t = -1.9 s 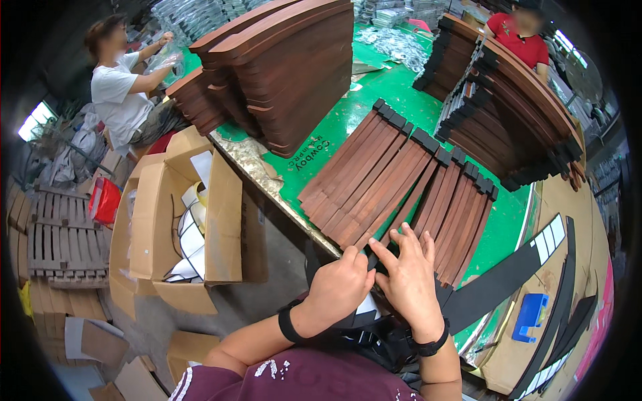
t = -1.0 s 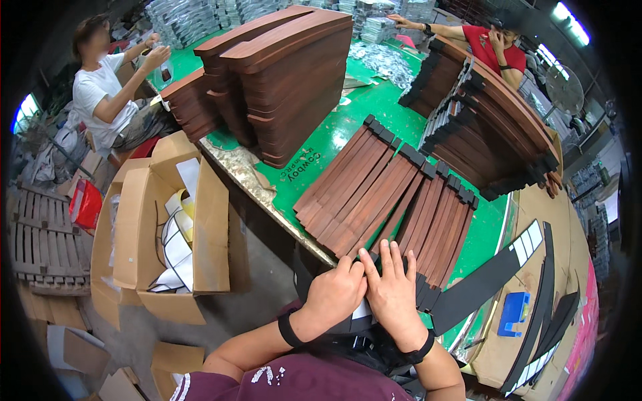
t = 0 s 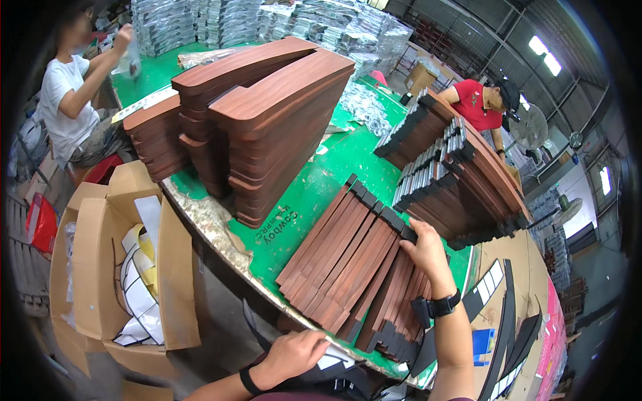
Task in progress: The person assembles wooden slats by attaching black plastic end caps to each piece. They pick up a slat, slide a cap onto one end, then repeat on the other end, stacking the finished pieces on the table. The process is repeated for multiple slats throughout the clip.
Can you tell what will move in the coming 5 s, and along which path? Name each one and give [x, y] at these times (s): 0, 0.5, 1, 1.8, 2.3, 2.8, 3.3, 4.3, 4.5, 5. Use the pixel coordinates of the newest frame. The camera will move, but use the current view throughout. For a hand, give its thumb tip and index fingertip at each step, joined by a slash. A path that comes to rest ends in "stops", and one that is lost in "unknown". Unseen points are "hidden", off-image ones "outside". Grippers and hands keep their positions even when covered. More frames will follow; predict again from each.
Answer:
curved brown wooden slat: [365, 278] [371, 273] [370, 271] [371, 274] [371, 275] [373, 281] [372, 283] [376, 283] [377, 283] [372, 278]
left hand: [329, 346]/[322, 338] [323, 341]/[314, 341] [321, 343]/[312, 342] [320, 341]/[311, 342] [320, 341]/[311, 341] [319, 341]/[311, 341] [320, 337]/[312, 338] [319, 351]/[312, 342] stops

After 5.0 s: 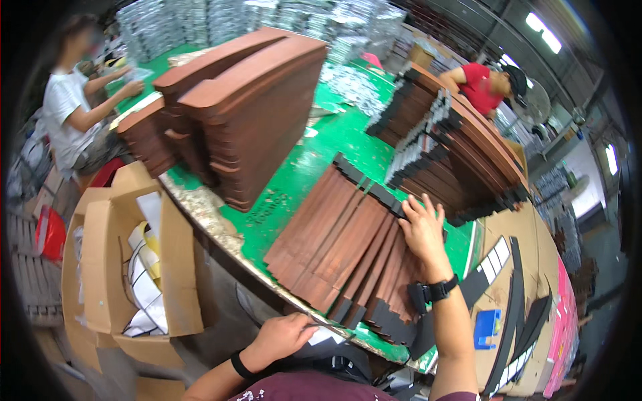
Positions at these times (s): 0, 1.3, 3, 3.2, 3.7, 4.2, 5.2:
curved brown wooden slat: [370, 259] [370, 263] [379, 252] [383, 250] [373, 252] [379, 246] [379, 246]
black foam pad strip with white backing: [321, 339] [292, 333] [319, 348] stops
small black foam end pad: [320, 324] [299, 294] [325, 316] [327, 315] [328, 307] [329, 303] [330, 302]
left hand: [315, 331]/[311, 324] [283, 312]/[274, 301] [323, 326]/[316, 316] [320, 327]/[313, 317] [329, 318]/[319, 310] [330, 312]/[319, 307] [331, 309]/[318, 306]
right hand: [401, 222]/[405, 204] [309, 350]/[312, 332] [331, 315]/[343, 280] [330, 317]/[340, 282] [338, 316]/[344, 287] [337, 317]/[352, 275] [337, 316]/[355, 273]

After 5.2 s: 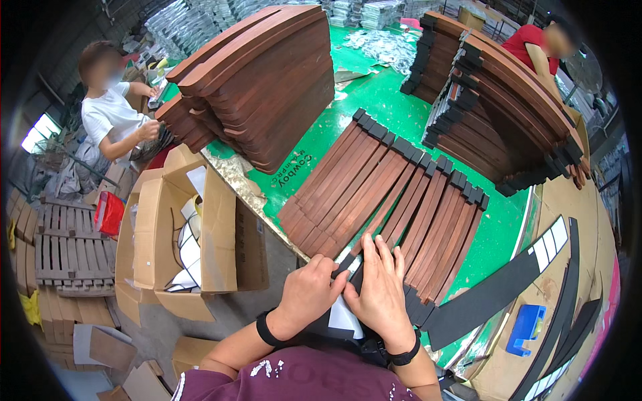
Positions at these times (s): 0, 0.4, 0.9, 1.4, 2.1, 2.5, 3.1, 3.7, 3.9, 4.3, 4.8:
right hand: [349, 282]/[369, 236] [351, 283]/[350, 248] [351, 283]/[357, 247] [351, 283]/[368, 237] [352, 282]/[369, 237] [351, 281]/[368, 237] [348, 280]/[367, 236] [348, 280]/[364, 238] [348, 280]/[349, 244] [348, 280]/[345, 251] [350, 281]/[347, 250]

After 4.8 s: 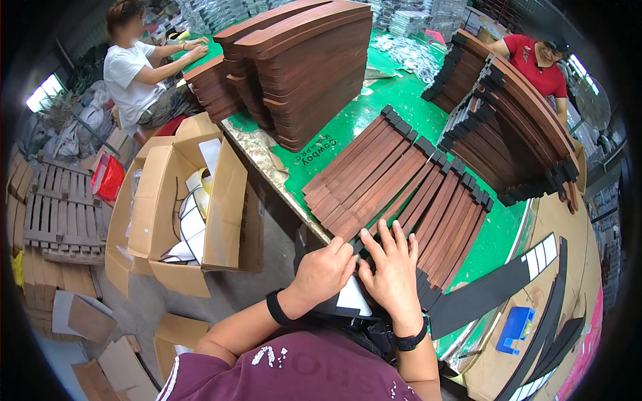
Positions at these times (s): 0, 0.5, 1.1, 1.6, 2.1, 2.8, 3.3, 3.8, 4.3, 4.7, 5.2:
black foam pad strip with white backing: [343, 300] [322, 279] [310, 258] [339, 301] stops
small black foam end pad: [358, 245] [373, 255] [371, 255] hidden hidden hidden hidden hidden hidden hidden hidden
small black foam end pad: hidden hidden [311, 293] [350, 256] [357, 248] stops
left hand: [354, 260]/[346, 257] [316, 232]/[310, 229] [296, 211]/[289, 203] [337, 267]/[337, 250] [352, 264]/[345, 250] [352, 257]/[346, 245] stops
right hand: [363, 263]/[365, 232] [372, 265]/[381, 245] [324, 289]/[326, 280] [353, 269]/[354, 244] [362, 260]/[374, 235] [358, 268]/[383, 212] [357, 268]/[381, 213] [359, 265]/[364, 225] [360, 265]/[381, 213] [356, 262]/[356, 225] [355, 262]/[364, 224]

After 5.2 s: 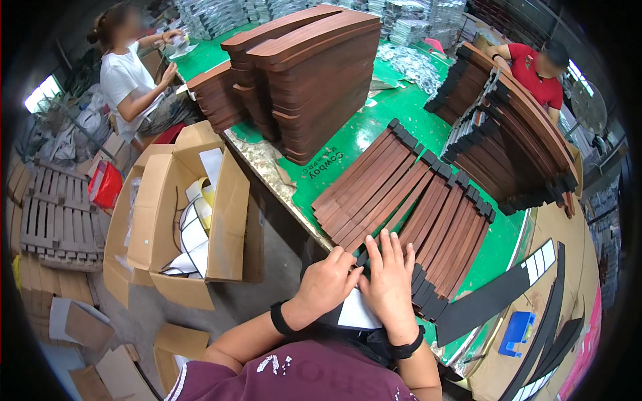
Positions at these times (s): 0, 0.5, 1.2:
black foam pad strip with white backing: [346, 312] [333, 293] [341, 301]
small black foam end pad: [361, 260] [379, 264] [378, 258]
left hand: [359, 270]/[350, 263] [333, 248]/[324, 241] [327, 278]/[332, 271]
right hand: [361, 274]/[370, 237] [385, 275]/[394, 248] [352, 296]/[359, 272]

